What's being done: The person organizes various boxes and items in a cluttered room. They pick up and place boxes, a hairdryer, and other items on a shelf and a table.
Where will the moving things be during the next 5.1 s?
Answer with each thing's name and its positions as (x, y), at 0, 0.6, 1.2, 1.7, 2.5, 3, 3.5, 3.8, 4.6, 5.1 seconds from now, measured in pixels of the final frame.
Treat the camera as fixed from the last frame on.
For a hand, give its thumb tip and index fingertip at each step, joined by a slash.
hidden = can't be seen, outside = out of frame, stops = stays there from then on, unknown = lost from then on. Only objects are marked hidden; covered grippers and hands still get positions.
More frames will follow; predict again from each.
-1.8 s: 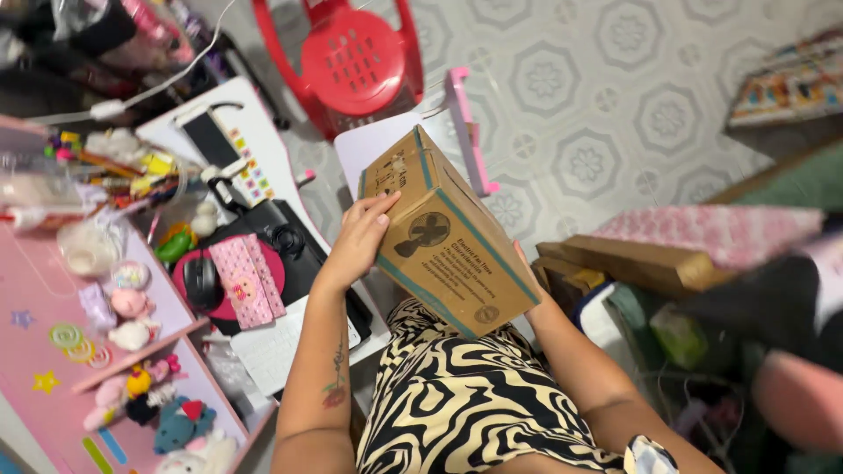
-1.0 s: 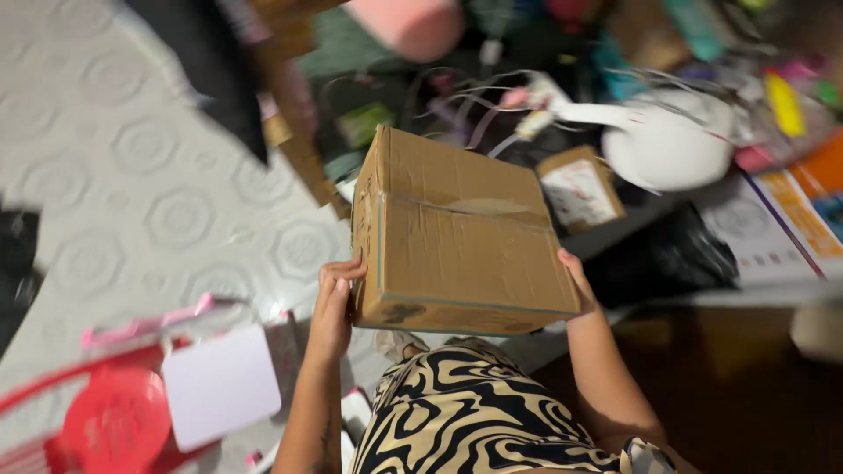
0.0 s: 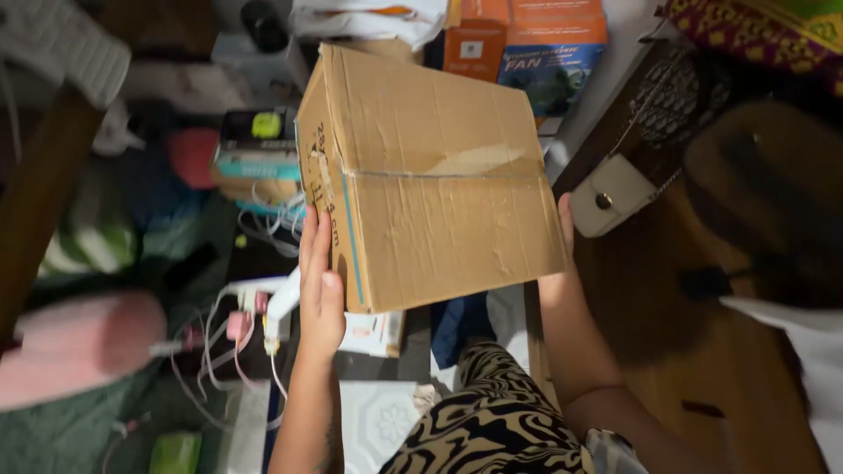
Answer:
large brown cardboard box: (428, 178) (500, 14) outside outside (558, 22) (563, 13) (569, 15) (568, 15) (558, 33) (582, 26)
left hand: (333, 271)/(324, 217) (416, 5)/outside outside outside (467, 39)/(469, 30) (490, 41)/(482, 36) (473, 27)/(475, 22) (495, 3)/outside outside outside
right hand: (568, 196)/(530, 188) (603, 37)/(588, 19) (634, 22)/(617, 2) (582, 34)/(564, 18) (647, 20)/(636, 11) (607, 48)/(625, 67) (554, 56)/(532, 50) (635, 66)/(612, 61) (579, 76)/(564, 77) (533, 84)/(531, 77)

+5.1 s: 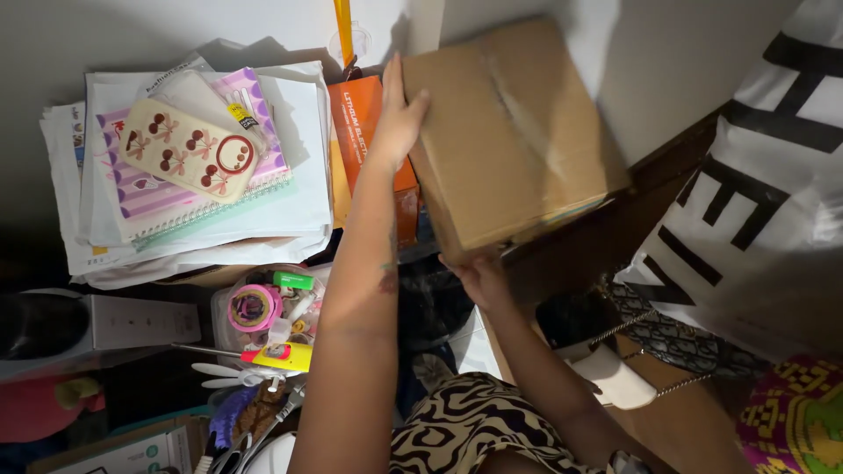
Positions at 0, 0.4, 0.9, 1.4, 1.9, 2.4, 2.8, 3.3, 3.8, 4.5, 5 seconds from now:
large brown cardboard box: (511, 138) (495, 134) (490, 159) stops
white handheld appliance: (273, 458) (273, 458) (273, 458) (273, 458) (273, 458) (273, 458) outside outside (422, 410) (521, 120) (518, 126)
left hand: (428, 91)/(397, 54) (458, 190)/(431, 148) (447, 200)/(433, 164) (387, 251)/(368, 217) outside outside outside outside outside (481, 298)/(476, 277) (481, 261)/(486, 233)
right hand: (479, 256)/(470, 232) (467, 249)/(459, 229) (520, 234)/(520, 220) (425, 289)/(415, 295) (307, 397)/(297, 410) outside outside outside outside (502, 139)/(485, 144) (530, 83)/(482, 107)

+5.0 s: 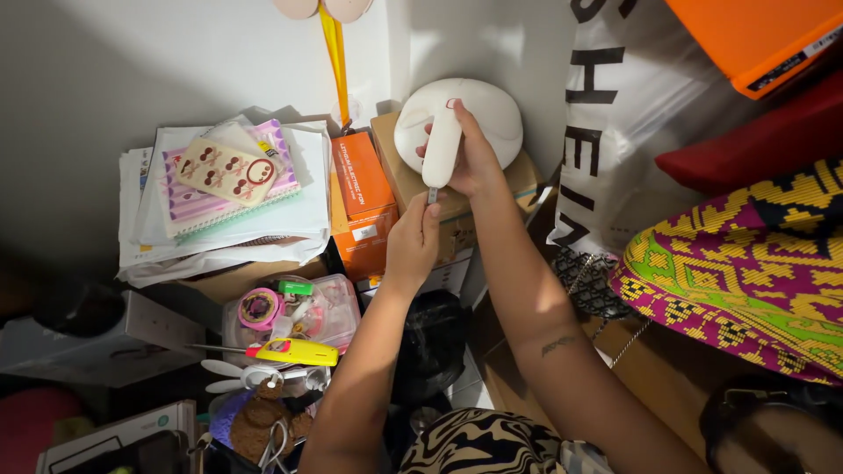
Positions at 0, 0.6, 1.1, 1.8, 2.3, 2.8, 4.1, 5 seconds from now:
grey power cord: (277, 448) (277, 448) (277, 448) (277, 448) (277, 448) (277, 448) outside (383, 260)
left hand: (434, 205)/(439, 195) (441, 173)/(421, 144) (450, 164)/(425, 143) (360, 116)/(371, 80) (348, 130)/(308, 102) (218, 366)/(205, 346) outside (391, 248)/(368, 234)
right hand: (460, 101)/(434, 122) (449, 167)/(493, 119) (463, 155)/(519, 133) (439, 162)/(485, 123) (434, 160)/(478, 119) (353, 407)/(348, 402) (347, 445)/(339, 388) (391, 281)/(402, 223)

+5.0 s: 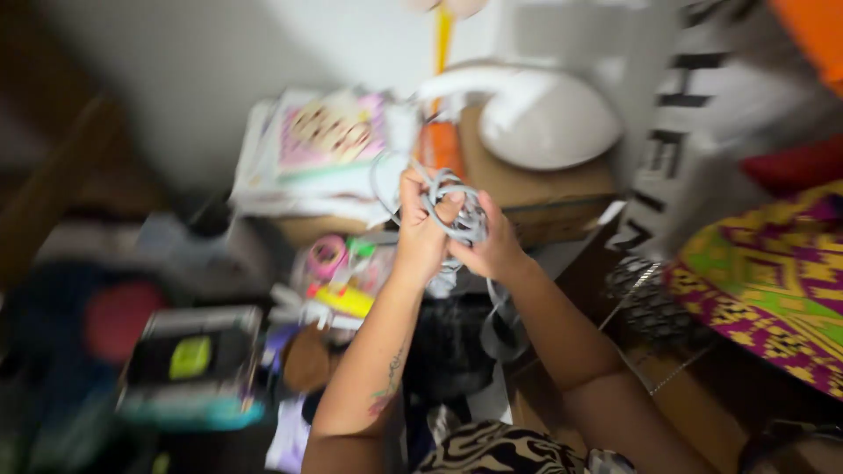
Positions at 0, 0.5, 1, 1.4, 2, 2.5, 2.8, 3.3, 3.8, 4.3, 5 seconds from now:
white handheld appliance: (543, 116) (543, 116) (521, 133) (524, 125) (499, 136) hidden hidden hidden hidden hidden hidden
grey power cord: (448, 211) outside (551, 39) (550, 52) (484, 91) hidden hidden hidden hidden hidden hidden
small brown box with white kettle label: outside outside outside outside outside outside outside outside outside outside (234, 442)
left hand: (460, 193)/(442, 179) (527, 200)/(513, 161) (523, 130)/(526, 93) (525, 133)/(525, 89) (343, 348)/(335, 324) outside outside outside outside outside (245, 462)/(249, 462)
right hand: (447, 242)/(469, 191) (590, 0)/outside (528, 70)/(547, 7) (524, 67)/(549, 40) (380, 341)/(374, 332) outside outside outside outside outside/(319, 453) (319, 454)/(309, 445)

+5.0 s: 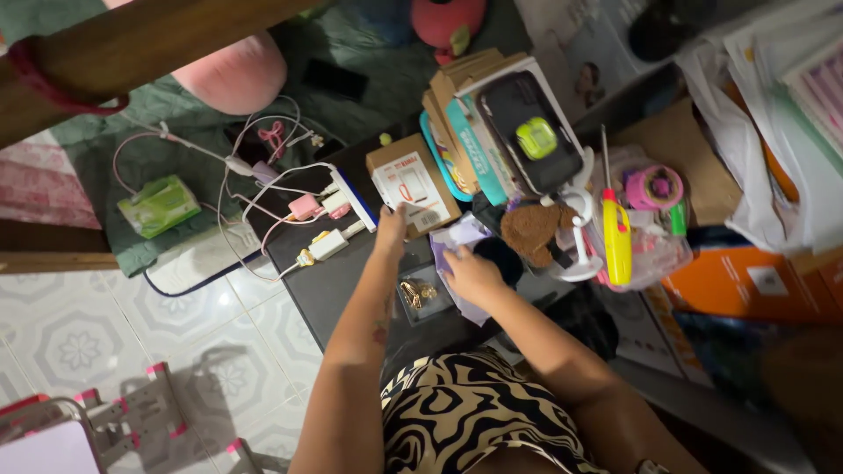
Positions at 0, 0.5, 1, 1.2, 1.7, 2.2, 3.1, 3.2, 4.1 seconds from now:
small brown box with white kettle label: (412, 184) (394, 200) (400, 197) (402, 198) (403, 198) (405, 168) (406, 169) (406, 170) (385, 208)
small yellow-green item: (386, 138) (387, 138) (389, 138) (388, 139) (433, 191) (486, 252) (480, 354) (478, 356) (380, 361)
left hand: (402, 203)/(398, 202) (416, 222)/(405, 215) (405, 219)/(399, 220) (407, 218)/(402, 220) (405, 224)/(402, 222) (407, 198)/(382, 191) (398, 206)/(382, 182) (399, 206)/(381, 181) (284, 409)/(268, 398)
right hand: (447, 273)/(448, 258) (376, 143)/(374, 134) (395, 134)/(390, 128) (390, 139)/(389, 126) (392, 116)/(389, 115) (494, 257)/(486, 251) (488, 355)/(481, 352) (488, 357)/(482, 353) (381, 360)/(372, 357)

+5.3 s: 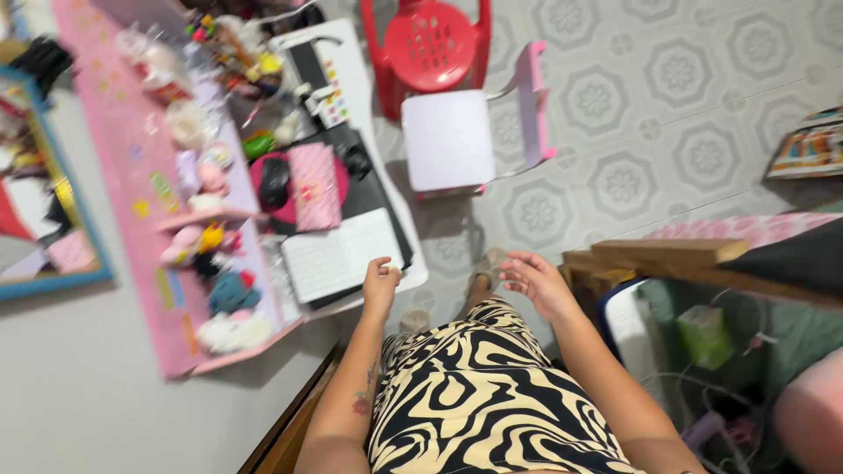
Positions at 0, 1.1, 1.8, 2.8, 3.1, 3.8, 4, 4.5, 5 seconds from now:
left hand: (396, 271)/(389, 261) outside outside outside outside outside outside outside outside
right hand: (518, 263)/(511, 256) (819, 23)/(810, 26) outside outside outside outside outside outside outside

